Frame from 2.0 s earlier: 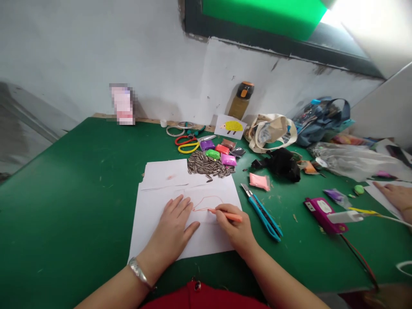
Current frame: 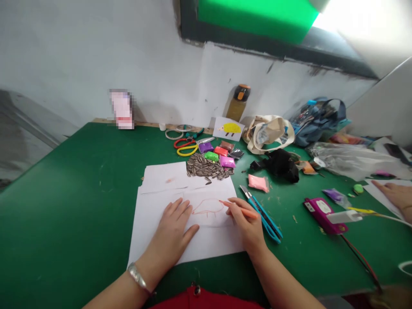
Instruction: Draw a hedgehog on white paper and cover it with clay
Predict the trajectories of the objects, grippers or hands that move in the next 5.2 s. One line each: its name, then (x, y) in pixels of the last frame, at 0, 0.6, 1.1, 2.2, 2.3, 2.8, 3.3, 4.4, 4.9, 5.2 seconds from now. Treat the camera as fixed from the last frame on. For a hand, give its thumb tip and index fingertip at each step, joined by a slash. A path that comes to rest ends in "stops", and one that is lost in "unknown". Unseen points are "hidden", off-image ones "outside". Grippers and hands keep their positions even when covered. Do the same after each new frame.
orange marker pen: (239, 209) (243, 205) (240, 193) (240, 197) stops
light pink clay packet: (258, 183) (258, 183) (258, 183) (258, 183) (259, 181) (260, 177) (261, 169) (203, 183) (202, 186) (205, 177)
left hand: (196, 224)/(194, 207) (194, 224)/(194, 207) (194, 224)/(194, 208) (192, 214)/(193, 205) (193, 213)/(193, 205) (189, 214)/(191, 207) (191, 211)/(193, 204) (204, 183)/(201, 187) (201, 183)/(199, 187) (190, 179)/(187, 175)
right hand: (232, 205)/(227, 204) (235, 207)/(232, 192) (232, 207)/(233, 193) (234, 167)/(227, 162) (250, 171)/(245, 167) (261, 179)/(256, 176) (258, 175)/(256, 165) (209, 186)/(212, 186) (209, 186)/(213, 192) (215, 174)/(216, 187)

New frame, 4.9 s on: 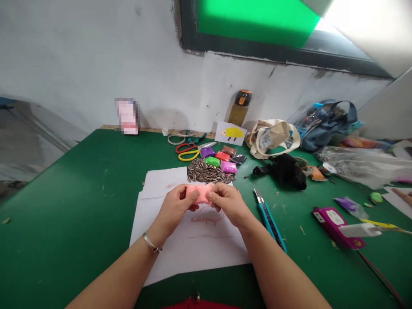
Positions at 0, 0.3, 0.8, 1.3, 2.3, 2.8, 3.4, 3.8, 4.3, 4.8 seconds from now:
light pink clay packet: (200, 193) (202, 183) stops
black clay packet: (238, 159) (238, 159) (234, 159) (234, 158) (194, 201) (190, 209) (188, 210) (187, 208) (194, 195) (200, 187)
left hand: (200, 190)/(198, 194) (188, 185)/(186, 181) (187, 189)/(190, 191) (189, 191)/(192, 194) (198, 199)/(198, 194) (197, 197)/(200, 200) (196, 198)/(199, 203) (194, 193)/(197, 191) (201, 184)/(204, 184) (202, 189)/(205, 181)
right hand: (208, 193)/(212, 200) (215, 181)/(216, 194) (241, 163)/(237, 160) (241, 161)/(237, 159) (204, 196)/(200, 195) (200, 198)/(202, 205) (199, 204)/(199, 205) (198, 199)/(204, 206) (203, 198)/(208, 204) (204, 190)/(206, 203)

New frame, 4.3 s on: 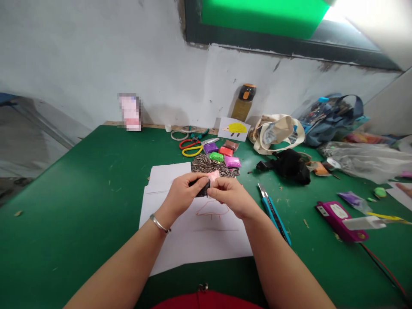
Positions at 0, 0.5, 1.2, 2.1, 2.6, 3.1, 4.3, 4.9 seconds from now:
black clay packet: (202, 188) (207, 179) (207, 182) (208, 183) (210, 181) (208, 182) stops
left hand: (207, 178)/(210, 178) (208, 183)/(210, 175) (212, 190)/(213, 175) (213, 191)/(215, 175) (213, 190)/(215, 176) (209, 188)/(213, 181) (203, 187)/(201, 198) (203, 189)/(201, 199)

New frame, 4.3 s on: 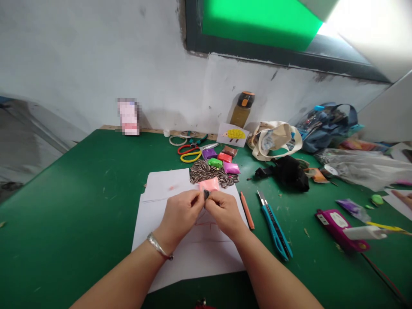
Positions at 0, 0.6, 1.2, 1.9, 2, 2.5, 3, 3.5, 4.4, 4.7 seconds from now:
left hand: (203, 196)/(200, 208) (202, 198)/(200, 209) (206, 196)/(205, 204) (203, 194)/(203, 206) (203, 196)/(202, 207) (206, 200)/(204, 212) (204, 190)/(205, 183) (202, 190)/(200, 186) (198, 185)/(199, 185) (196, 183)/(196, 181)
right hand: (209, 202)/(212, 211) (208, 202)/(209, 207) (207, 200)/(206, 204) (207, 199)/(211, 206) (207, 202)/(208, 209) (213, 204)/(212, 213) (218, 200)/(221, 209) (213, 198)/(216, 206) (214, 193)/(221, 190) (214, 191)/(214, 190)

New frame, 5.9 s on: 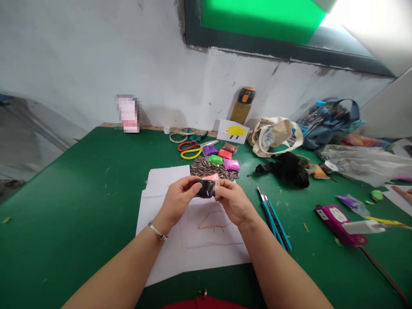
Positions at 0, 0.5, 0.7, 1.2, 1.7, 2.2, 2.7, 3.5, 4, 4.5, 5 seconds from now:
black clay packet: (206, 189) (207, 190) (208, 189) (204, 189) (205, 188) (203, 193) (206, 183) (203, 179) (207, 184) stops
left hand: (202, 185)/(203, 180) (203, 187)/(205, 181) (204, 186)/(207, 181) (202, 183)/(205, 183) (201, 181)/(203, 186) (205, 186)/(206, 185) (205, 189)/(202, 175) (206, 188)/(199, 183) (205, 190)/(201, 185) (204, 188)/(199, 190) (201, 185)/(203, 184)
right hand: (214, 189)/(215, 189) (214, 192)/(214, 188) (216, 191)/(216, 188) (213, 189)/(210, 186) (214, 187)/(213, 188) (208, 192)/(205, 187) (216, 184)/(210, 183) (212, 188)/(210, 191) (220, 177)/(216, 188) (217, 184)/(215, 182) (218, 184)/(214, 181)

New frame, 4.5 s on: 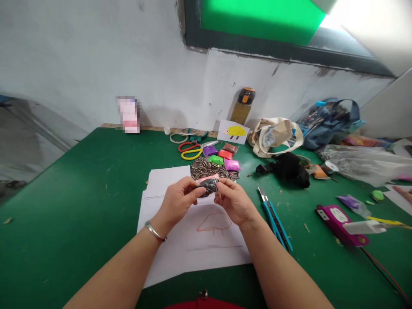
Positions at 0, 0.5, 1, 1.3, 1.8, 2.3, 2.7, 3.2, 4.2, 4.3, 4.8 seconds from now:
black clay packet: (208, 187) (207, 186) (206, 189) (204, 192) (205, 197) (208, 192) (211, 192) (209, 188) (211, 184) (211, 185) (210, 189)
left hand: (205, 188)/(200, 191) (202, 186)/(204, 184) (202, 186)/(204, 190) (206, 190)/(206, 194) (207, 192)/(203, 203) (206, 189)/(203, 197) (206, 189)/(207, 196) (201, 183)/(201, 190) (200, 182)/(199, 190) (200, 181)/(199, 188) (210, 198)/(205, 177)
right hand: (218, 184)/(216, 182) (219, 184)/(214, 182) (216, 189)/(209, 184) (211, 194)/(206, 188) (209, 197)/(209, 196) (212, 193)/(209, 190) (214, 192)/(212, 190) (222, 187)/(220, 186) (224, 181)/(229, 177) (224, 181)/(228, 177) (214, 189)/(216, 185)

